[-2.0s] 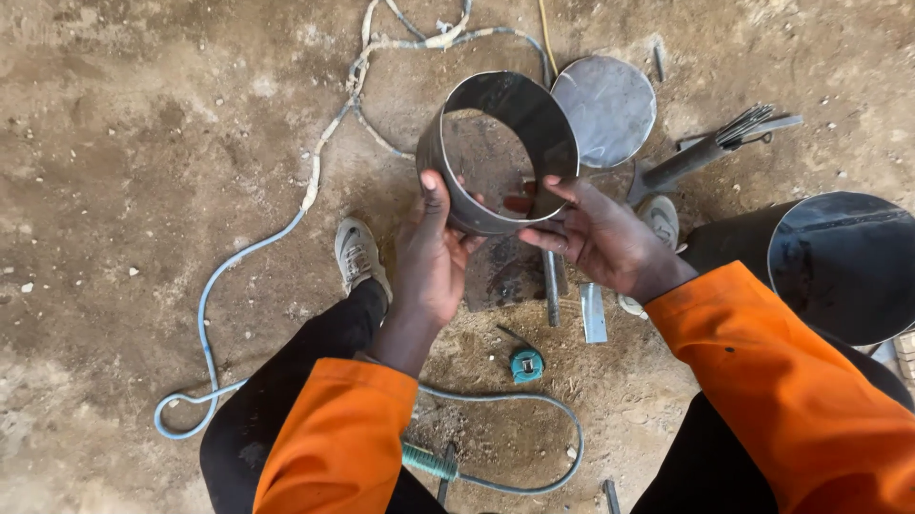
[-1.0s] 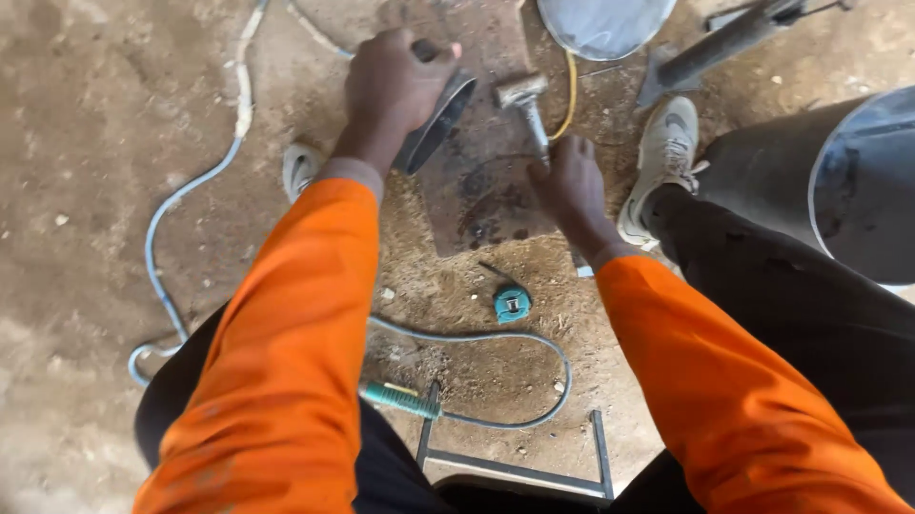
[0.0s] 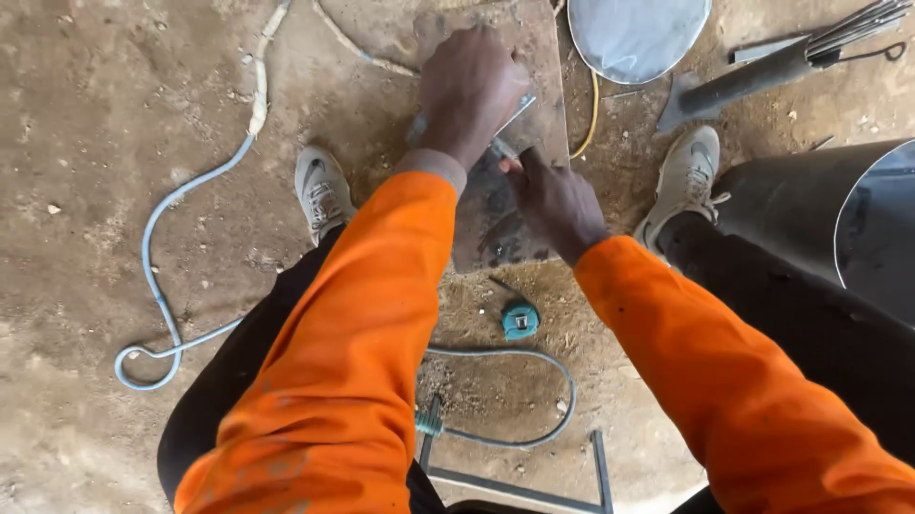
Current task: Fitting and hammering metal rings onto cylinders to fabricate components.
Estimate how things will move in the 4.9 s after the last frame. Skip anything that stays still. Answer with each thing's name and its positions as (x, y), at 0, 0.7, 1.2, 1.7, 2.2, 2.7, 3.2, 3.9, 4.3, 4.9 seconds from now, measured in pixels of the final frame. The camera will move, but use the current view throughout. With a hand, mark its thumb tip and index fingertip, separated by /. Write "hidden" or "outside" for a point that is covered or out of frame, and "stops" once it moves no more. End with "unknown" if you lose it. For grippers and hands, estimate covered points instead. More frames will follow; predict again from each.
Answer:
short dark metal ring: (503, 111) (453, 132) (455, 133) (565, 146) (652, 129) (552, 136) (429, 154) (479, 118) (491, 129) (485, 135)
metal-handled hammer: (506, 154) (563, 201) (546, 270) (546, 270) (546, 270) (546, 270) (521, 202) (504, 189) (500, 183) (496, 183)
left hand: (512, 52)/(490, 65) (384, 29)/(399, 70) (292, 58)/(332, 164) (422, 144)/(469, 156) (465, 135)/(535, 159) (387, 126)/(424, 104) (473, 79)/(432, 101) (512, 67)/(476, 87) (515, 92)/(481, 104) (514, 94)/(484, 108)
right hand: (506, 163)/(519, 165) (550, 217)/(562, 222) (572, 137)/(533, 142) (742, 77)/(664, 95) (820, 88)/(755, 78) (644, 138)/(569, 112) (506, 211)/(534, 192) (511, 213)/(523, 247) (500, 204)/(511, 223) (499, 197)/(525, 206)

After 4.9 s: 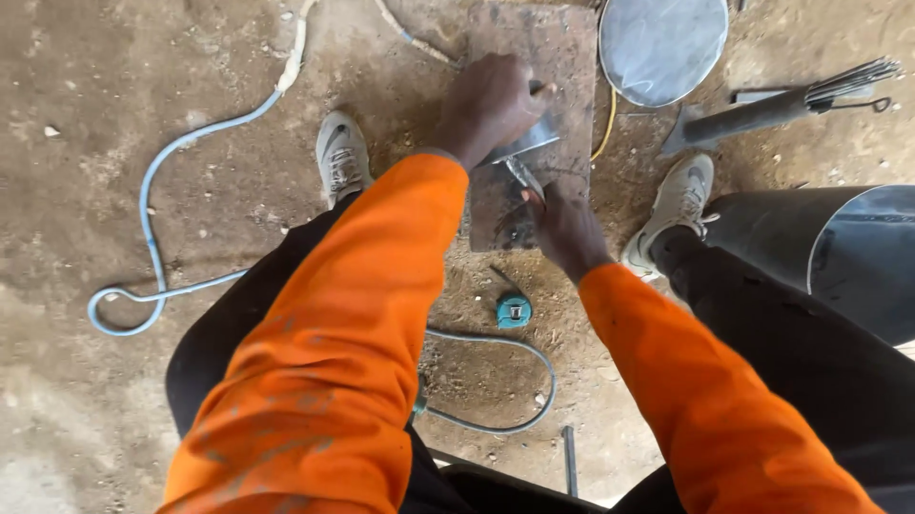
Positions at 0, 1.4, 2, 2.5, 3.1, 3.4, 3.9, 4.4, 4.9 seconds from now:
short dark metal ring: (525, 131) (511, 149) (626, 229) (685, 228) (657, 250) (662, 225) (591, 189) (585, 194) (748, 248)
metal-handled hammer: (525, 178) (557, 217) (544, 236) stops
left hand: (559, 97)/(527, 107) (515, 56)/(496, 104) (480, 166)/(513, 263) (550, 163)/(578, 177) (567, 147)/(561, 227) (529, 124)/(523, 168) (426, 20)/(421, 54) (447, 34)/(449, 69) (593, 115)/(569, 148)
right hand: (527, 191)/(546, 205) (551, 240)/(565, 233) (747, 217)/(643, 204) (874, 138)/(775, 199) (784, 154)/(715, 214) (782, 128)/(750, 198) (624, 132)/(624, 182) (621, 134)/(621, 168) (855, 148)/(843, 232)

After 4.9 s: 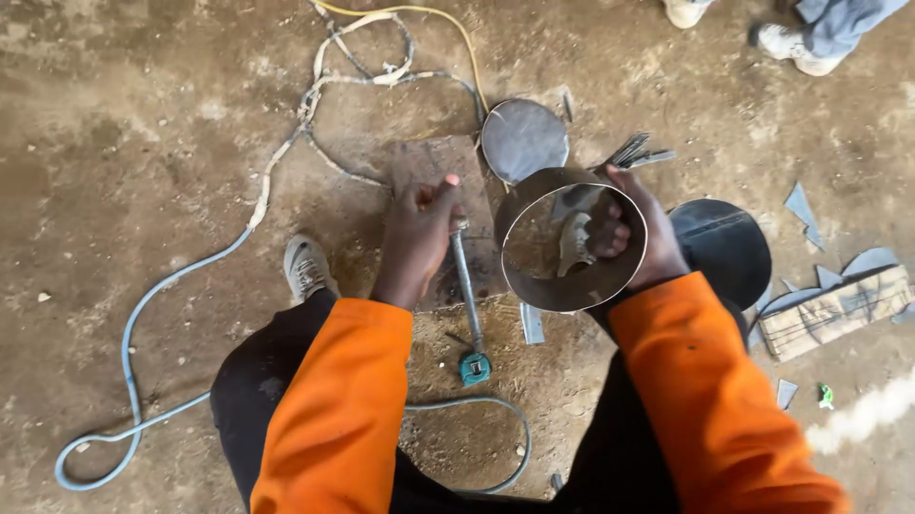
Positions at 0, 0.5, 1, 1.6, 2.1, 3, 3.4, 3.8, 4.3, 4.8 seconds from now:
short dark metal ring: (570, 240) (548, 202) (548, 186) (514, 250) (516, 233) (469, 178) (555, 172) (564, 196) (543, 123) (564, 139)
left hand: (453, 181)/(450, 205) (485, 178)/(486, 196) (498, 196)/(480, 180) (472, 260)/(471, 205) (455, 231)/(436, 188) (415, 190)/(389, 164) (466, 206)/(441, 155) (522, 212)/(503, 153) (511, 175)/(479, 123) (486, 257)/(477, 171)
right hand: (597, 173)/(608, 216) (603, 144)/(575, 172) (635, 135)/(599, 149) (573, 167)/(543, 195) (570, 149)/(542, 178) (467, 135)/(463, 115) (605, 61)/(594, 130) (638, 110)/(589, 146) (636, 101)/(580, 121) (645, 72)/(621, 135)

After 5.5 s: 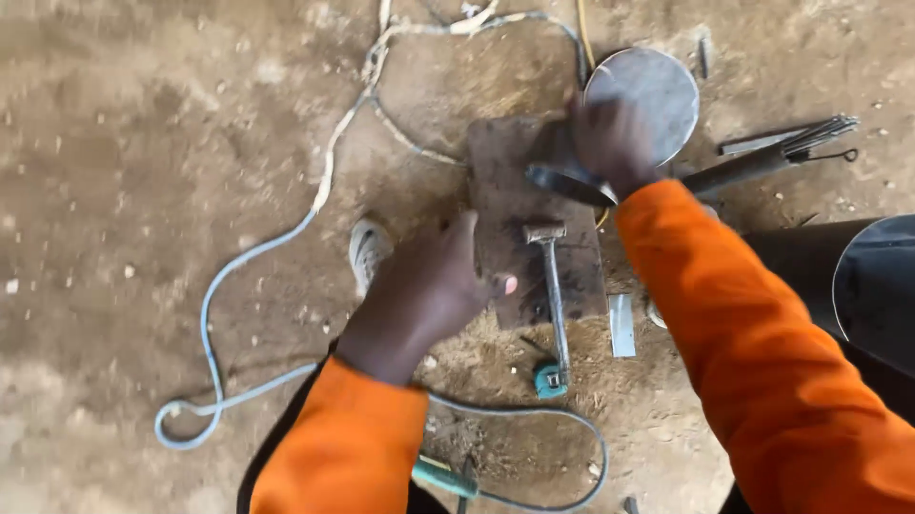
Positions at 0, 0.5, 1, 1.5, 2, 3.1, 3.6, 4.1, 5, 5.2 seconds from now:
short dark metal ring: (572, 161) (744, 217) (695, 137) (705, 147) (681, 140) (659, 142) (664, 147) (682, 114) (669, 128) (684, 135)
left hand: (518, 283)/(470, 217) (646, 291)/(580, 169) (632, 225)/(604, 160) (629, 220)/(605, 134) (588, 172)/(551, 137) (637, 234)/(547, 154) (615, 203)/(596, 114) (627, 187)/(596, 108) (698, 239)/(651, 191) (621, 359)/(581, 310)
right hand: (577, 88)/(595, 112) (848, 78)/(828, 168) (834, 65)/(789, 146) outside/(812, 67) (821, 19)/(784, 97) (754, 24)/(743, 113) (853, 58)/(757, 81) (914, 53)/(748, 67) (826, 71)/(751, 135) (825, 41)/(809, 111)

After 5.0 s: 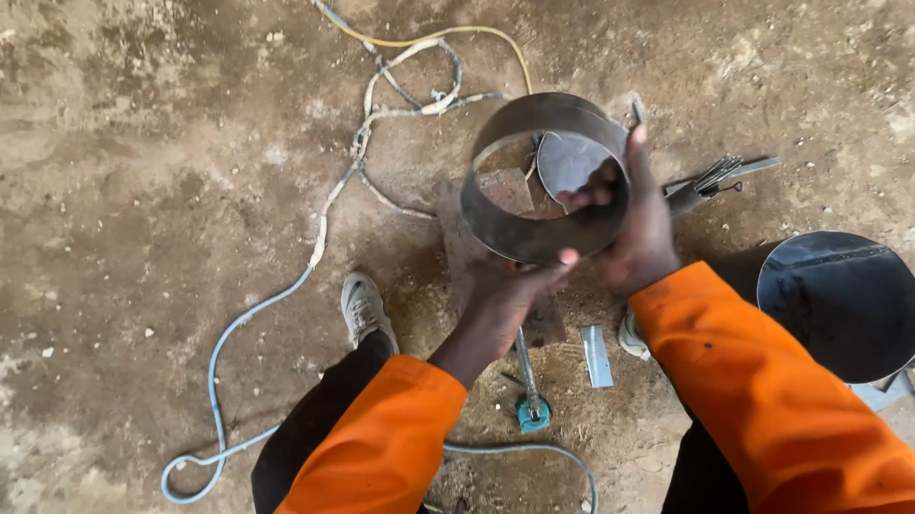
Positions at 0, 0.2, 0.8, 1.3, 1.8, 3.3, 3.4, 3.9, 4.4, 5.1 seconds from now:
short dark metal ring: (546, 178) (559, 183) (515, 212) (542, 216) (427, 179) (500, 268) stops
metal-handled hammer: (520, 348) (520, 348) (520, 348) (520, 348) (518, 331) (549, 271) (534, 287) (560, 251) (553, 259) (568, 249)
left hand: (577, 261)/(552, 227) (548, 372)/(518, 333) (449, 284)/(423, 261) (527, 210)/(529, 228) (444, 187)/(440, 193) (491, 250)/(493, 255) (490, 249)/(493, 254) (486, 249)/(487, 255) (482, 247)/(482, 255) (488, 260)/(494, 267)
right hand: (642, 130)/(605, 179) (636, 110)/(643, 159) (536, 165)/(548, 204) (597, 197)/(595, 233) (507, 315)/(528, 311) (548, 293)/(552, 307) (540, 298)/(548, 313) (567, 267)/(561, 294) (547, 279)/(552, 309) (569, 258)/(557, 294)

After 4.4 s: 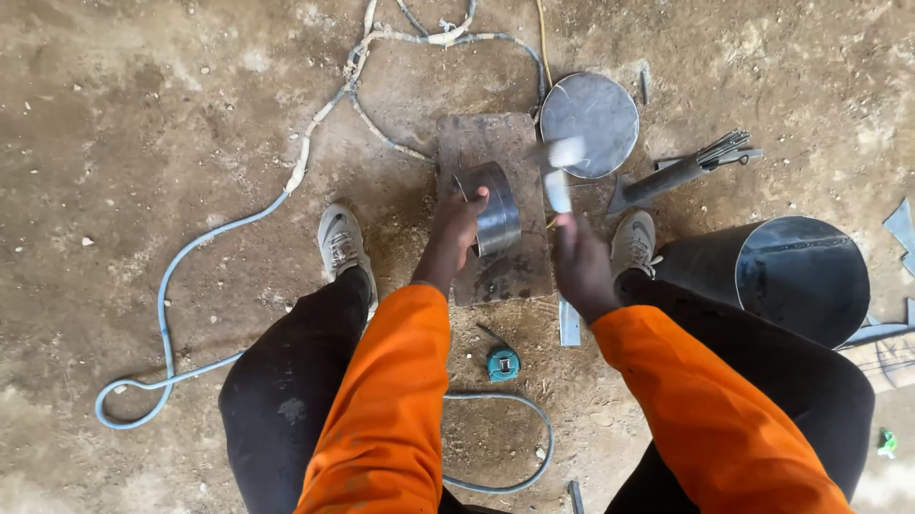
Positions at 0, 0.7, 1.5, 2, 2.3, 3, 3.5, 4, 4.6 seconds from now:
short dark metal ring: (490, 208) (490, 214) (465, 213) (496, 167) (496, 156) (477, 217) (482, 215) (467, 186) (459, 152)
metal-handled hammer: (559, 197) (578, 186) (556, 257) (528, 247) (528, 244) (541, 234) (556, 253) (552, 266) (515, 245)
left hand: (480, 184)/(475, 196) (485, 197)/(486, 209) (366, 163)/(403, 226) (369, 107)/(406, 177) (409, 95)/(428, 149) (436, 199)/(451, 230) (439, 205)/(454, 235) (399, 177)/(429, 200) (332, 121)/(386, 202)
right hand: (547, 220)/(544, 253) (573, 199)/(554, 237) (536, 267)/(547, 285) (517, 251)/(524, 249) (515, 249)/(522, 256) (543, 245)/(530, 285) (549, 271)/(544, 314) (538, 267)/(538, 290) (486, 266)/(499, 262)

